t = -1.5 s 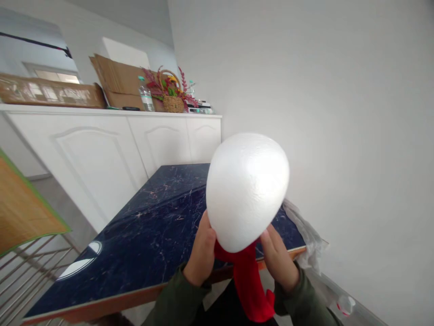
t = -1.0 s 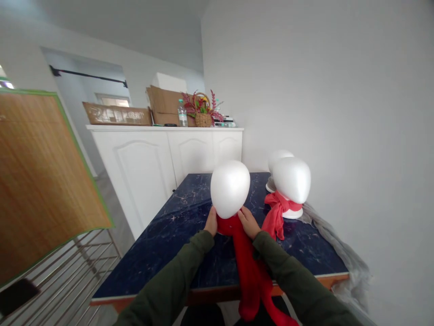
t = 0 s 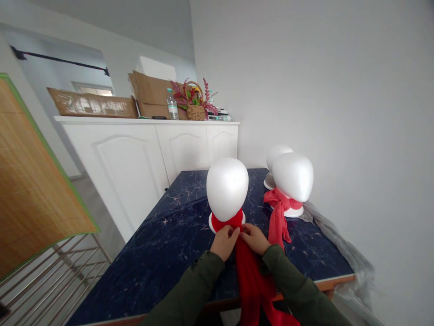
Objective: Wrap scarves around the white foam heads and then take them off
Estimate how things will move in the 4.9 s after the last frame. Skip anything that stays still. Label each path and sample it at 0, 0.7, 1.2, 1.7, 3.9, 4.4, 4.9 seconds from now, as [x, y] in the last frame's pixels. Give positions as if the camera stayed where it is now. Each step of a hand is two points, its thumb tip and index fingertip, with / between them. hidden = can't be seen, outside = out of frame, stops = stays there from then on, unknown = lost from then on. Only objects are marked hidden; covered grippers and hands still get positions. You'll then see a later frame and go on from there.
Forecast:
deep red scarf: [249, 266] [247, 261] [207, 253] [188, 231] [230, 223] [239, 235] [250, 251]
left hand: [238, 228]/[236, 236] [234, 230]/[237, 231] [183, 229]/[181, 234] [180, 226]/[174, 217] [189, 223]/[192, 221] [209, 225]/[210, 215] [241, 218]/[220, 208]
right hand: [241, 233]/[238, 233] [239, 220]/[244, 224] [247, 214]/[248, 215] unknown

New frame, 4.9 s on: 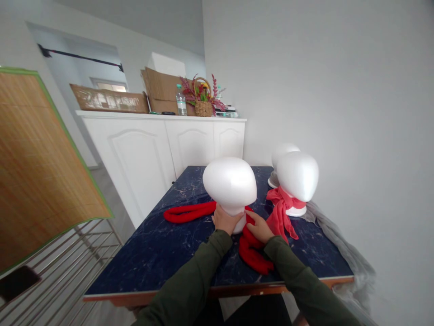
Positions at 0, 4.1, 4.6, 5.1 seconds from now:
white foam head: [230, 187] [184, 164] stops
white foam head: [298, 177] [296, 175] [286, 174] [256, 188]
deep red scarf: [250, 244] [206, 217] stops
coral pink scarf: [280, 210] [283, 215] [294, 220] [292, 257]
left hand: [242, 213]/[222, 202] [282, 194]/[282, 189] [276, 194]/[269, 185] [253, 217]/[246, 203]
right hand: [249, 225]/[244, 211] [306, 205]/[305, 200] [291, 206]/[286, 200] [263, 223]/[266, 213]

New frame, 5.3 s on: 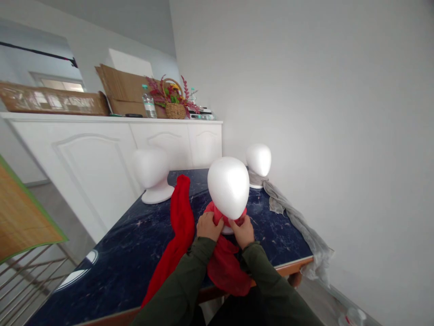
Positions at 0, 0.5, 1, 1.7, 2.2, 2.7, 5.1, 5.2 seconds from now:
coral pink scarf: [226, 256] [216, 238] [214, 219] [212, 216] [245, 222] [267, 216] [128, 219] [154, 224]
left hand: [220, 219]/[216, 219] [210, 218]/[211, 218] [202, 215]/[204, 215] [202, 218]/[204, 214] [194, 215]/[192, 210] [204, 218]/[201, 211] [123, 97]/[121, 99] [150, 129]/[147, 128]
right hand: [230, 220]/[237, 220] [237, 216]/[240, 219] [244, 215]/[246, 217] [230, 217]/[232, 224] [266, 210]/[261, 209] [279, 215]/[280, 214] outside [145, 324]/[143, 323]

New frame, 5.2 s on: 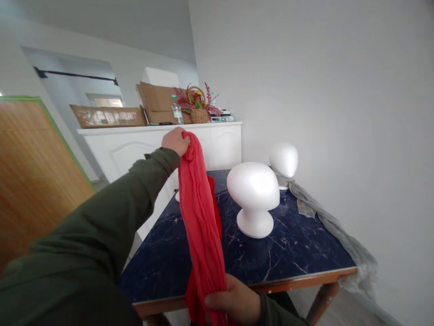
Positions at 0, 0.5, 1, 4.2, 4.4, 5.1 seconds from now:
white foam head: [283, 161] [283, 161] [283, 161] [282, 160] [282, 161] [281, 186]
coral pink scarf: [201, 222] [212, 206] [217, 227] stops
sheer gray scarf: [322, 216] [322, 216] [322, 216] [299, 204] [298, 207] [325, 233]
left hand: [188, 137]/[185, 136] [212, 167]/[210, 164] [225, 198]/[227, 190] [282, 180]/[278, 171] [283, 178]/[278, 170] [285, 224]/[274, 208]
right hand: [206, 308]/[202, 307] [211, 233]/[210, 221] [267, 227]/[266, 234] [291, 174]/[288, 173] [288, 179]/[285, 175] [292, 225]/[289, 210]

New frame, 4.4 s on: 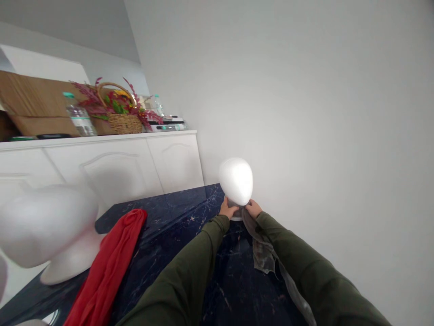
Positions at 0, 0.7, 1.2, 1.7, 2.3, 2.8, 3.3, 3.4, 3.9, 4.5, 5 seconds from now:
white foam head: [236, 183] [207, 262] outside outside stops
sheer gray scarf: [262, 244] outside hidden hidden hidden hidden hidden hidden hidden hidden hidden
left hand: [238, 207]/[232, 194] outside/[201, 298] outside unknown
right hand: [246, 206]/[243, 199] outside/[231, 292] unknown

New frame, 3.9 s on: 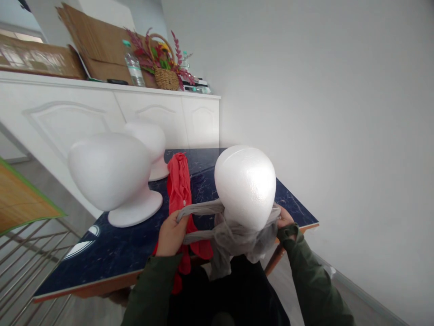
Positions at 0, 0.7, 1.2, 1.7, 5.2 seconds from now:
sheer gray scarf: [227, 239] [219, 236] [222, 230] [244, 255] [230, 242]
left hand: [191, 214]/[192, 215] [205, 227]/[206, 224] [181, 216]/[183, 212] [181, 214]/[183, 209] [174, 298]/[153, 276]
right hand: [269, 205]/[266, 204] [234, 245]/[230, 229] unknown

